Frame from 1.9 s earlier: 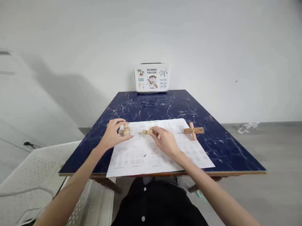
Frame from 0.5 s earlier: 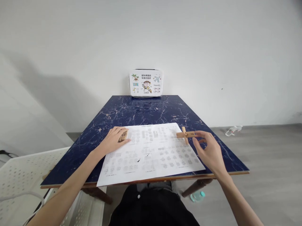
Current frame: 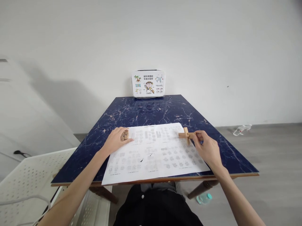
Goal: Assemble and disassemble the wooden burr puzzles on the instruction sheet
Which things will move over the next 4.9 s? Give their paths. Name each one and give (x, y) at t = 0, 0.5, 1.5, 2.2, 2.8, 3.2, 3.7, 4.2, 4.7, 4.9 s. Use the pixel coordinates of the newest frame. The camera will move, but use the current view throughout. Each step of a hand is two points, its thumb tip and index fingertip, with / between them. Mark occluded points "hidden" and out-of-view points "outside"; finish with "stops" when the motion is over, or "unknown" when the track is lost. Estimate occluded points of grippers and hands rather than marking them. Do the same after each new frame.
flat brown wooden slat with side notch: (187, 136) (166, 134) (149, 136) (148, 137) stops
flat brown wooden slat with cross slot: (186, 134) (164, 135) (147, 133) stops
flat brown slotted wooden slat: (187, 135) (165, 134) (148, 134) (147, 137) stops
left hand: (133, 140)/(130, 130) (131, 138)/(127, 129) (151, 144)/(149, 129) (150, 145)/(149, 131) (149, 144)/(149, 131) (149, 145)/(148, 131) (149, 145)/(149, 131) (149, 144)/(149, 130) (149, 144)/(148, 134) (149, 144)/(148, 134)
right hand: (193, 135)/(193, 135) (171, 131)/(171, 133) (153, 133)/(154, 133) (153, 137)/(152, 137) stops

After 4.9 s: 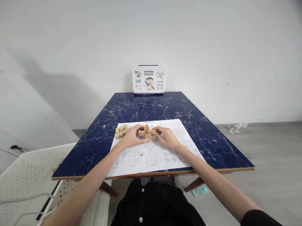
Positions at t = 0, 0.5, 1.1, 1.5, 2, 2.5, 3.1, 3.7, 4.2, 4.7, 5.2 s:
flat brown wooden slat with side notch: (147, 132) (148, 133) (152, 134) (151, 132) (150, 134) (149, 132) (142, 125) (137, 128) (134, 131) (129, 128) (129, 128)
flat brown wooden slat with cross slot: (146, 129) (147, 130) (151, 131) (150, 129) (148, 131) (149, 129) (156, 126) (155, 126) (154, 126) (149, 132) (148, 130)
flat brown slotted wooden slat: (147, 133) (148, 132) (151, 133) (150, 132) (148, 135) (150, 133) (155, 128) (154, 128) (153, 130) (150, 135) (149, 135)
left hand: (150, 140)/(148, 129) (150, 141)/(149, 127) (152, 141)/(151, 131) (151, 140)/(150, 125) (152, 142)/(151, 126) (151, 140)/(149, 125) (146, 131)/(140, 117) (143, 132)/(136, 123) (141, 132)/(137, 125) (151, 134)/(150, 133) (150, 134)/(147, 137)
right hand: (154, 133)/(151, 133) (154, 133)/(151, 134) (155, 128)/(154, 127) (156, 127)/(158, 133) (153, 130)/(156, 133) (153, 128)/(157, 132) (160, 121)/(163, 128) (160, 124)/(162, 129) (159, 126)/(159, 130) (154, 131)/(153, 134) (152, 135)/(150, 135)

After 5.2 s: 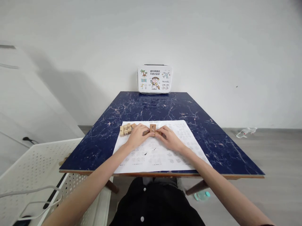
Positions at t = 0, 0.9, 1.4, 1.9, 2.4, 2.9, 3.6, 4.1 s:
flat brown wooden slat with side notch: (134, 126) (134, 126) (134, 126) (134, 127) (135, 129) (136, 131) stops
flat brown wooden slat with cross slot: (153, 129) (153, 128) (152, 126) (147, 128) (148, 132) (142, 131) (139, 131) (139, 131)
flat brown slotted wooden slat: (153, 134) (153, 135) (154, 138) (157, 130) (158, 131) (147, 129) (144, 129) (144, 129)
left hand: (155, 133)/(151, 136) (154, 134)/(150, 136) (153, 131)/(151, 134) (149, 127)/(144, 135) (145, 129)/(143, 126) (140, 134)/(137, 127) (129, 142)/(127, 129) (130, 139)/(125, 127)
right hand: (156, 134)/(154, 134) (155, 138)/(153, 138) (153, 141)/(152, 139) (159, 134)/(159, 132) (158, 137)/(157, 130) (147, 136)/(145, 129) (170, 146)/(168, 141) (174, 148)/(172, 147)

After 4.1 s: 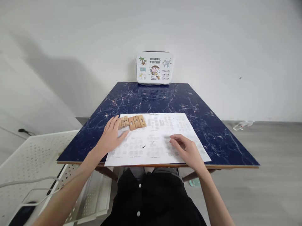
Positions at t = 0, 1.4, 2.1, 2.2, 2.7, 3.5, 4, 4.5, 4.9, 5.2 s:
pale notched wooden block: hidden (118, 123) (119, 123) (119, 122) (118, 124) (118, 127) (117, 124) (144, 136) (154, 139) (153, 138)
pale notched wooden block: (122, 123) (122, 123) (122, 123) (122, 123) (122, 123) (122, 123) (122, 122) (148, 134) (158, 138) (158, 138)
pale notched wooden block: (126, 121) (126, 121) (126, 121) (126, 121) (126, 121) (126, 121) (125, 122) (153, 134) (162, 138) (163, 138)
left hand: (127, 131)/(122, 119) (129, 125)/(126, 118) (126, 128)/(123, 117) (127, 127)/(124, 119) (126, 128)/(123, 121) (124, 134)/(120, 119) (128, 127)/(125, 118) (156, 143)/(152, 128) (166, 147)/(160, 132) (158, 147)/(153, 129)

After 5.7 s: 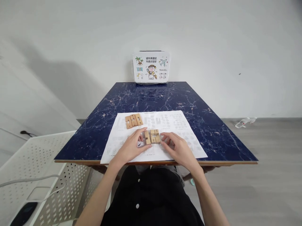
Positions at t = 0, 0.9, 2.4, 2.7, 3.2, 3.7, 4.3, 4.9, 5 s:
pale notched wooden block: (147, 137) (136, 140) (146, 132) (147, 132) (145, 129) (144, 128) (145, 131) (152, 129) (152, 127)
pale notched wooden block: (153, 137) (153, 137) (153, 137) (153, 137) (153, 137) (153, 137) (160, 127) (176, 132) (174, 132)
pale notched wooden block: (158, 136) (162, 134) (159, 135) (158, 135) (161, 132) hidden hidden (165, 131) (165, 131)
left hand: (152, 146)/(148, 129) (132, 135)/(141, 139) (147, 134)/(148, 140) (147, 134)/(150, 133) (145, 132)/(147, 133) (143, 131)/(145, 133) (142, 131)/(145, 135) (153, 130)/(149, 133) (152, 129)/(148, 130)
right hand: (163, 142)/(160, 136) (164, 141)/(163, 140) (157, 144)/(162, 128) (158, 144)/(161, 129) (160, 138)/(163, 126) (151, 144)/(152, 128) (154, 133)/(159, 117) (169, 135)/(177, 126) (168, 136)/(176, 126)

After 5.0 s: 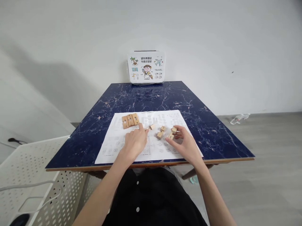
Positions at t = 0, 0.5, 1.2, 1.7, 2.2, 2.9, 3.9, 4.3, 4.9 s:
pale notched wooden block: (150, 128) (158, 133) (151, 138) (150, 140) (148, 140) (139, 131) (141, 133) stops
pale notched wooden block: (172, 133) (172, 134) (157, 138) (154, 140) (152, 140) (141, 136) (144, 138) (145, 139) (145, 142)
pale notched wooden block: (161, 132) (161, 132) (161, 132) (161, 132) (161, 132) (147, 132) (156, 135) (157, 136) (147, 136)
left hand: (149, 131)/(145, 131) (162, 135)/(159, 135) (151, 140)/(152, 135) (152, 141)/(152, 138) (152, 141)/(149, 142) (141, 132)/(139, 130) (144, 134)/(144, 129) (145, 136)/(147, 131) (143, 138)/(147, 129)
right hand: (166, 137)/(173, 127) (167, 139)/(173, 127) (151, 145)/(155, 133) (153, 144)/(154, 138) (151, 144)/(152, 137) (145, 141)/(146, 129) (162, 137)/(161, 135) (161, 138)/(161, 136) (151, 139)/(150, 139)

